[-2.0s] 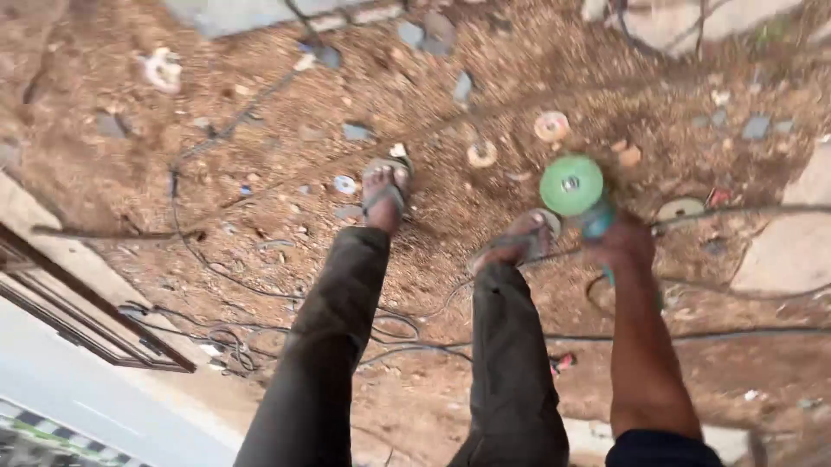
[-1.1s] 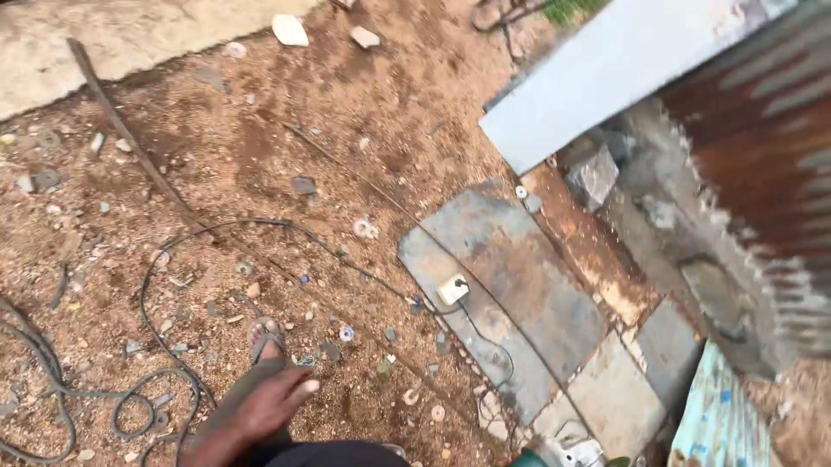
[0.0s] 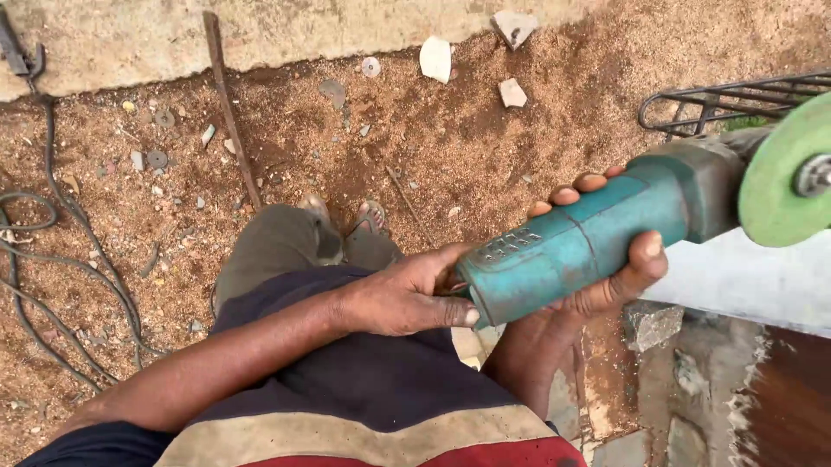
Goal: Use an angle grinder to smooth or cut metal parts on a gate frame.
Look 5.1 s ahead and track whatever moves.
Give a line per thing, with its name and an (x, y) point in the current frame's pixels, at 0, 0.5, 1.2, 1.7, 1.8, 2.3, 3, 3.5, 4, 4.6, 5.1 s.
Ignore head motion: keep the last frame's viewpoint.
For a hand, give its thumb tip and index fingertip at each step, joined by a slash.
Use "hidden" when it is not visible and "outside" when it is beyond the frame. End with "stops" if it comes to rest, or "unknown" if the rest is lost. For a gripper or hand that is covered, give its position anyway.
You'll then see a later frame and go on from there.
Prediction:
teal angle grinder with green disc: (643, 218) outside outside outside outside outside outside outside outside outside outside
left hand: (469, 317)/(496, 257) outside outside outside outside outside outside outside outside outside outside
right hand: (656, 248)/(613, 187) outside outside outside outside outside outside outside outside outside outside

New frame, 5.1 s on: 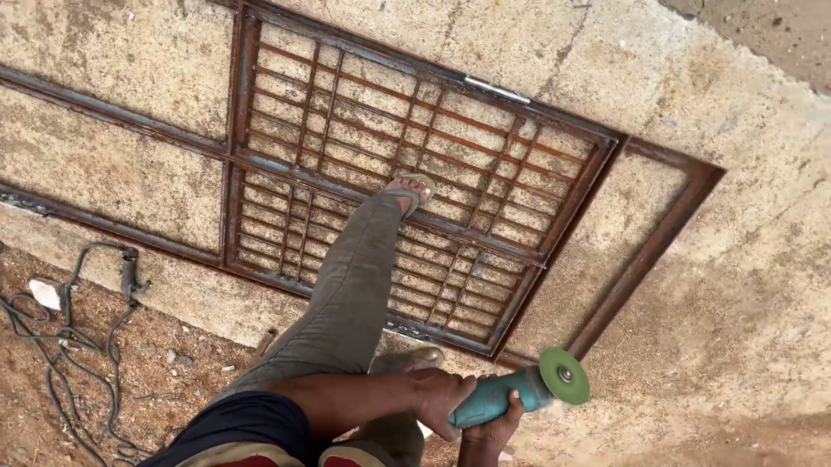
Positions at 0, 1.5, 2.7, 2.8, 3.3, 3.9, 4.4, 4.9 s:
teal angle grinder with green disc: (517, 392) outside outside outside (558, 438) outside outside outside
left hand: (451, 439)/(463, 385) outside outside outside outside/(487, 382) outside/(455, 414) outside outside
right hand: (515, 393)/(499, 376) outside outside/(537, 453) outside/(540, 444) (554, 443)/(529, 401) outside/(521, 432) outside outside

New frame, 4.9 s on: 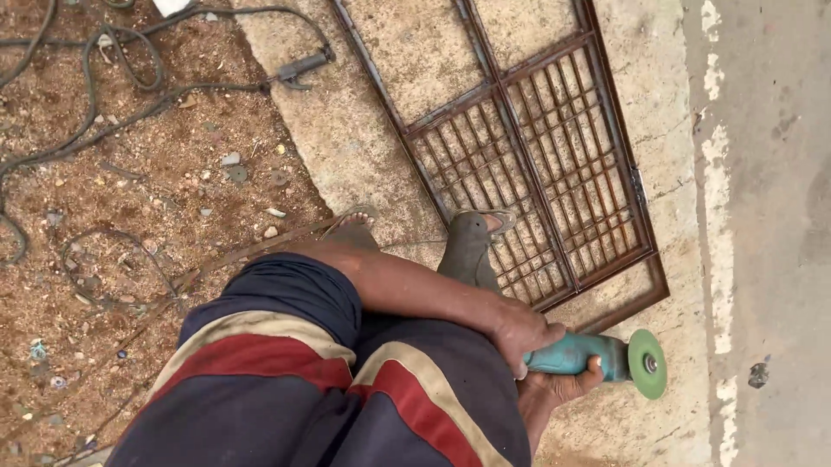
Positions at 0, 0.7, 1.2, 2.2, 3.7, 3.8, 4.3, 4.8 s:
teal angle grinder with green disc: (592, 357) (487, 424) (466, 428) (457, 297) (455, 289) stops
left hand: (513, 379)/(558, 328) (428, 438)/(454, 397) (412, 430)/(395, 409) (448, 299)/(436, 283) (429, 289)/(429, 267) (429, 291)/(430, 267) (432, 283)/(435, 260) (434, 288)/(435, 267)
right hand: (597, 364)/(581, 334) (492, 433)/(483, 410) (474, 427)/(459, 411) (463, 295)/(453, 289) (461, 289)/(453, 286) stops

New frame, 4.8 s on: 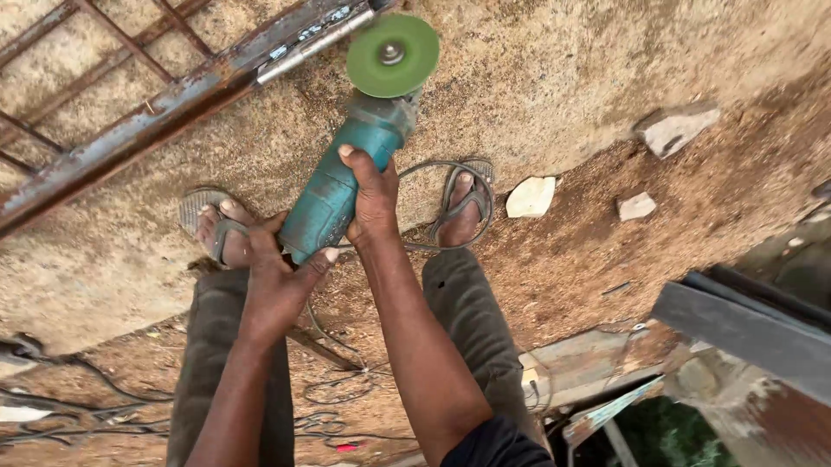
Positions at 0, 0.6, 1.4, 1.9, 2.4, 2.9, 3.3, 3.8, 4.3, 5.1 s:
teal angle grinder with green disc: (360, 148) (556, 269) outside outside outside outside outside outside outside outside
left hand: (328, 250)/(289, 212) outside/(509, 344) (764, 48)/(664, 43) outside outside outside outside outside outside outside
right hand: (346, 157)/(353, 145) (542, 344)/(515, 278) outside outside outside outside outside outside outside outside

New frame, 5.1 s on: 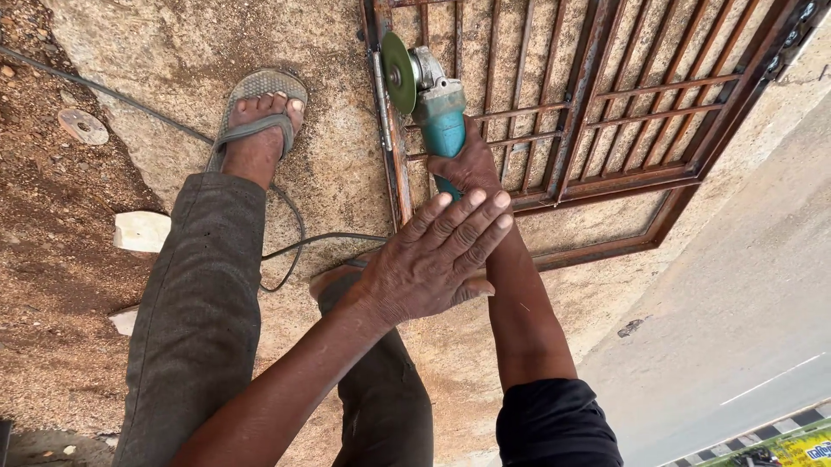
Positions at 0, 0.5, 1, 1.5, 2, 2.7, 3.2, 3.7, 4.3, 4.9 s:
teal angle grinder with green disc: (441, 123) (440, 128) (438, 128) (440, 133) (440, 131) (437, 135) (438, 129) (435, 120) (445, 153) (441, 158)
left hand: (501, 294)/(512, 220) (490, 268)/(490, 193) (489, 262)/(486, 187) (483, 259)/(481, 185) (478, 265)/(481, 193) (475, 272)/(478, 202) (473, 273)/(474, 202) (474, 268)/(474, 195) (471, 277)/(475, 210) (467, 268)/(467, 197)
right hand: (431, 166)/(458, 119) (432, 167)/(456, 124) (432, 166)/(455, 121) (427, 163)/(450, 123) (429, 170)/(458, 127) (427, 175)/(457, 133) (425, 172)/(455, 129) (424, 162)/(461, 118) (437, 189)/(467, 151) (437, 186)/(460, 153)

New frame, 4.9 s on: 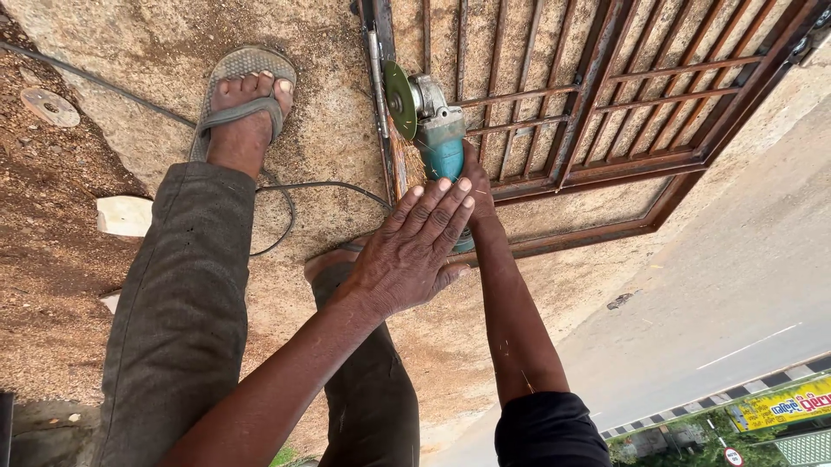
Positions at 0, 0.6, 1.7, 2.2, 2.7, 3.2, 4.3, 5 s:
teal angle grinder with green disc: (440, 144) (438, 138) (434, 144) (437, 156) (433, 131) (429, 131) (431, 112) (429, 113)
left hand: (466, 272)/(468, 201) (467, 259)/(465, 184) (282, 149)/(279, 128) (400, 233)/(392, 172) (519, 279)/(530, 183) (486, 241)/(500, 166) (500, 212)/(498, 129) (496, 212)/(494, 133)
right hand: (435, 175)/(460, 139) (432, 170)/(457, 135) (425, 180)/(451, 140) (420, 184)/(445, 141) (462, 177)/(493, 137) (459, 165)/(484, 128) (452, 152)/(457, 132) (447, 139)/(440, 129)

